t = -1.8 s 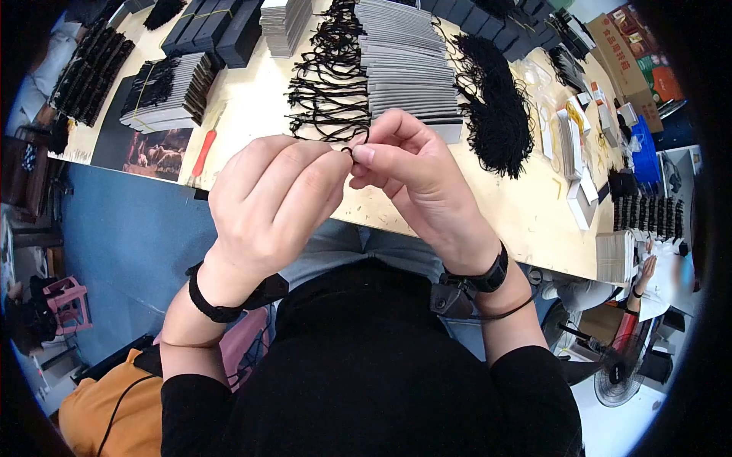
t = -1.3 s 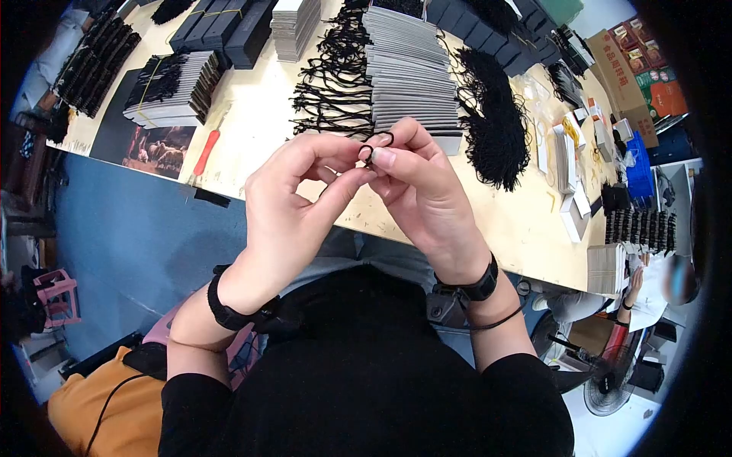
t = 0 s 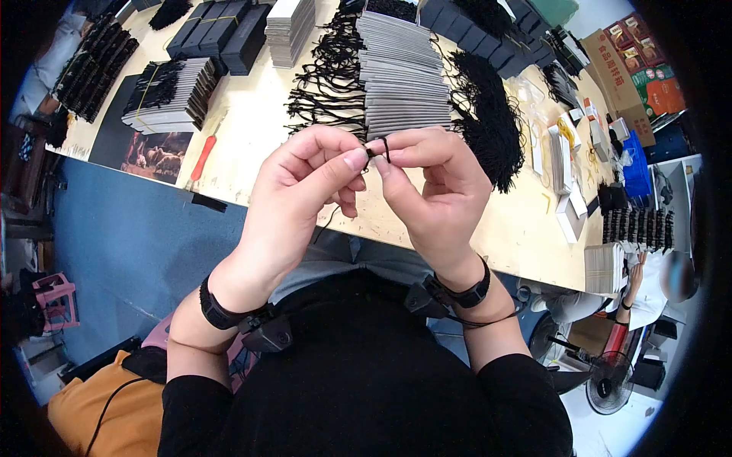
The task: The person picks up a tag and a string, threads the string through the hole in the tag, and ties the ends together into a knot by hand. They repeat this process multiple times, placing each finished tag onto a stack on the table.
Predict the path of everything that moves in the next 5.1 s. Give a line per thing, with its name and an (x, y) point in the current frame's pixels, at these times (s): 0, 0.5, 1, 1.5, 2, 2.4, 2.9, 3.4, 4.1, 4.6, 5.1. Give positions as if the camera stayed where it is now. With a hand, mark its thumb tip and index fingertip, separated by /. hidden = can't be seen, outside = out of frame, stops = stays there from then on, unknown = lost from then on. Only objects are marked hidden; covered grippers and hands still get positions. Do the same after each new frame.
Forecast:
black string: (377, 146) (369, 159) (369, 172) (374, 142) (291, 191) (311, 177) (360, 143) (377, 138) (357, 153) (371, 165) (372, 160)
left hand: (354, 157)/(363, 154) (335, 145)/(347, 143) (331, 144)/(337, 145) (253, 165)/(258, 163) (244, 182)/(250, 176) (273, 178)/(281, 172) (229, 196)/(237, 176) (216, 192)/(224, 180) (300, 148)/(310, 140) (334, 145)/(350, 144) (345, 150)/(364, 161)
right hand: (383, 170)/(397, 164) (393, 179)/(411, 172) (403, 180)/(420, 175) (487, 126)/(483, 116) (505, 141)/(497, 135) (344, 158)/(301, 173) (466, 123)/(445, 111) (501, 121)/(483, 101) (420, 156)/(419, 142) (394, 177)/(401, 166) (391, 172)/(401, 161)

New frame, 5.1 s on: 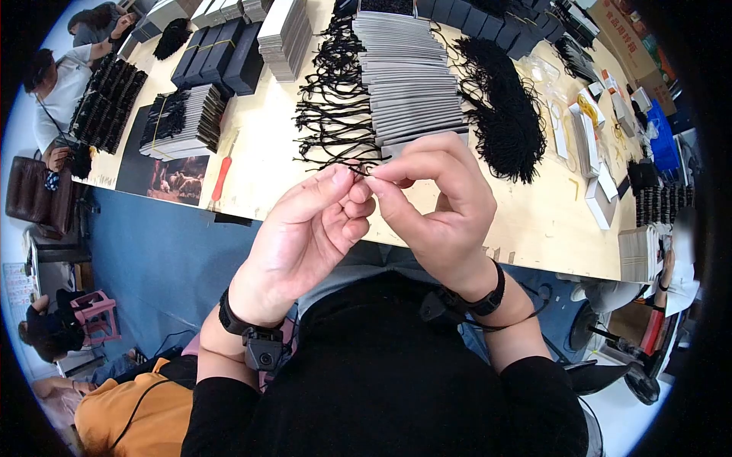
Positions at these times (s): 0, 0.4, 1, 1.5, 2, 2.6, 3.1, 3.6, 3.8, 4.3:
black string: (360, 173) (365, 184) (368, 187) (368, 207) (386, 176) (363, 172) (372, 165) (383, 144) (375, 146) (386, 147)
left hand: (334, 166)/(353, 174) (344, 181)/(360, 169) (354, 190)/(356, 177) (356, 193)/(356, 180) (359, 179)/(365, 185) (330, 160)/(334, 142) (343, 181)/(344, 182) (346, 185)/(341, 171) (350, 177)/(352, 166) (354, 185)/(354, 174)
right hand: (381, 183)/(388, 171) (375, 187)/(379, 171) (379, 197)/(383, 183) (374, 199)/(383, 185) (425, 158)/(416, 151) (370, 183)/(358, 183) (360, 185)/(362, 187) (383, 164)/(382, 149) (380, 169)/(380, 149) (379, 175)/(388, 158)

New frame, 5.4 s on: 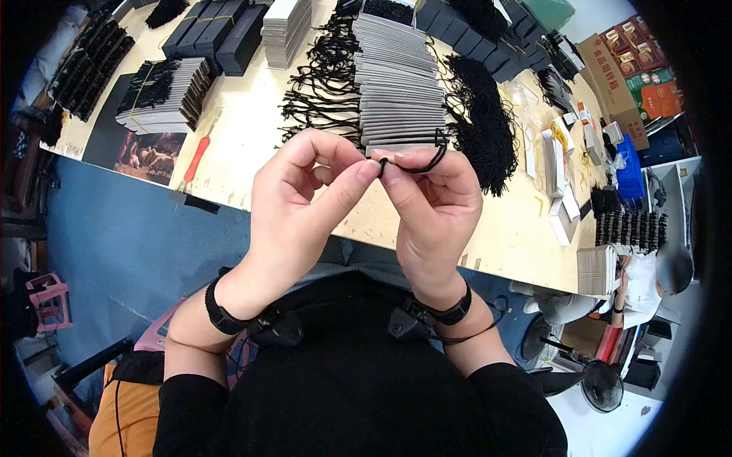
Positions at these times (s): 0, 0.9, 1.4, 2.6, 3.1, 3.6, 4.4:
black string: (416, 169) (371, 168) (357, 199) (382, 200) (381, 202) (382, 198) (375, 184)
left hand: (369, 168)/(362, 162) (334, 167)/(331, 169) (345, 195)/(335, 198) (363, 207)/(366, 199) (354, 212)/(356, 194) (340, 197)/(342, 185) (366, 199)/(362, 179)
right hand: (387, 173)/(400, 156) (396, 184)/(400, 185) (367, 202)/(360, 195) (401, 208)/(402, 203) (396, 209)/(399, 203) (424, 204)/(422, 202) (391, 177)/(378, 171)

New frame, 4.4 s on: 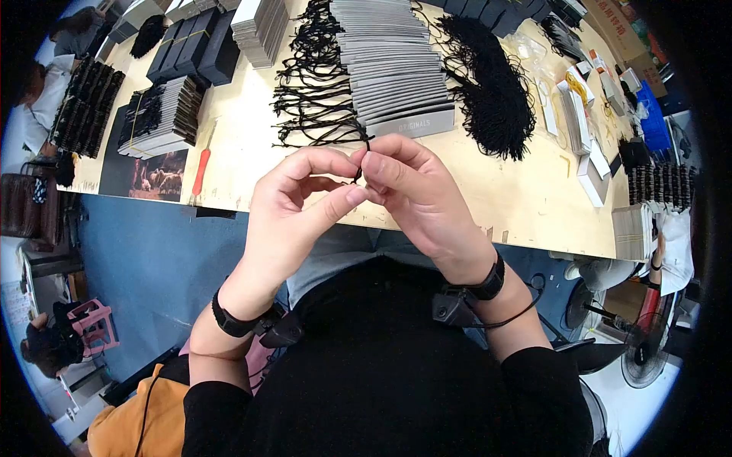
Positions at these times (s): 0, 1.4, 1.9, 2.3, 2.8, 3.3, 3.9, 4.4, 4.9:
black string: (360, 169) (350, 175) (342, 182) (339, 182) (358, 188) (383, 189) (380, 151) (382, 120) (404, 134)
left hand: (354, 187)/(348, 166) (329, 174)/(335, 170) (322, 183)/(322, 179) (324, 177)/(323, 173) (343, 202)/(343, 201) (371, 212)/(356, 223) (335, 143)/(324, 132) (382, 154)/(377, 136) (387, 199)/(389, 193)
right hand: (374, 159)/(361, 154) (382, 174)/(373, 179) (368, 179)/(358, 183) (351, 193)/(343, 206) (370, 180)/(357, 176) (390, 175)/(382, 167) (408, 139)/(390, 129) (392, 132)/(379, 121) (398, 152)/(403, 156)

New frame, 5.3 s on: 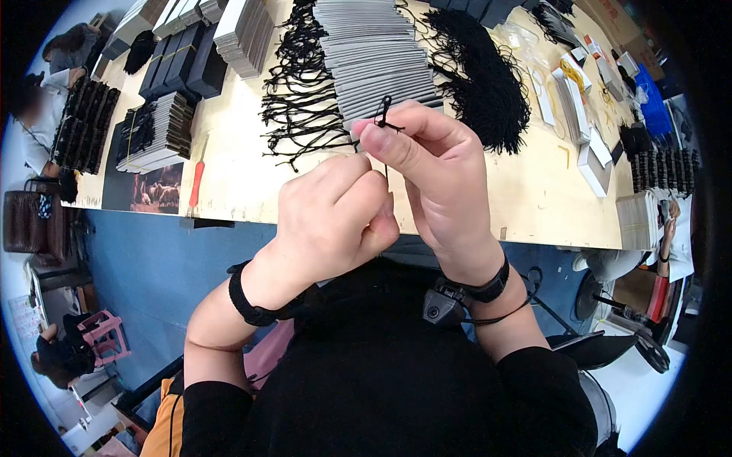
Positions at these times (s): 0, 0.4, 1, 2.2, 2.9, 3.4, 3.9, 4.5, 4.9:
black string: (384, 137) (354, 149) (325, 187) (276, 212) (190, 218) (180, 259) (169, 273) (177, 280) (178, 279)
grey and black paper tag: (230, 17) (230, 17) (230, 17) (230, 17) (230, 17) (230, 17) (228, 11) outside (211, 259)
left hand: (372, 205)/(368, 201) (349, 174)/(333, 148) (292, 188)/(299, 186) (265, 192)/(281, 179) (138, 227)/(158, 209) (174, 265)/(150, 231) (159, 268)/(175, 272) (172, 283)/(186, 283) (175, 285)/(187, 283)
right hand: (372, 139)/(372, 139) (373, 140)/(353, 139) (362, 126)/(308, 141) (277, 187)/(274, 120) (238, 226)/(234, 217) (187, 251)/(189, 242) (223, 8)/(243, 7) outside (199, 258)/(210, 260)

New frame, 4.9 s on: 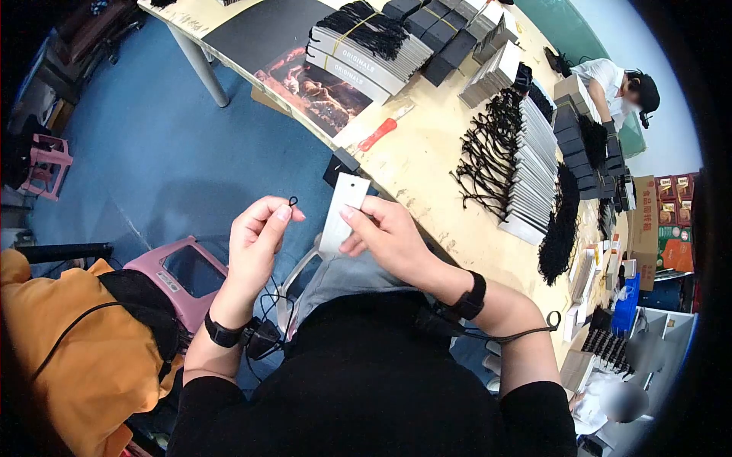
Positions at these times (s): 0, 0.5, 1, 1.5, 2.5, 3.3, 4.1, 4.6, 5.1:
black string: (292, 206) (318, 186) (333, 169) (333, 177) (302, 214) (455, 230) (523, 244) (555, 242) (572, 242)
grey and black paper tag: (344, 214) (331, 184) (333, 182) (344, 181) (302, 214) (461, 258) (534, 271) (536, 279) (547, 276)
left hand: (285, 209)/(297, 217) (311, 191)/(319, 200) (327, 172)/(325, 183) (326, 179)/(327, 163) (298, 224)/(298, 189) (449, 220)/(450, 221) (519, 199)/(519, 197) (560, 221)/(562, 201) (574, 262)/(586, 248)
right hand: (350, 208)/(344, 215) (331, 187)/(332, 204) (332, 186)/(332, 199) (351, 213)/(358, 184) (311, 223)/(315, 216) (456, 274)/(454, 248) (521, 284)/(547, 242) (529, 286)/(544, 250) (561, 258)/(562, 225)

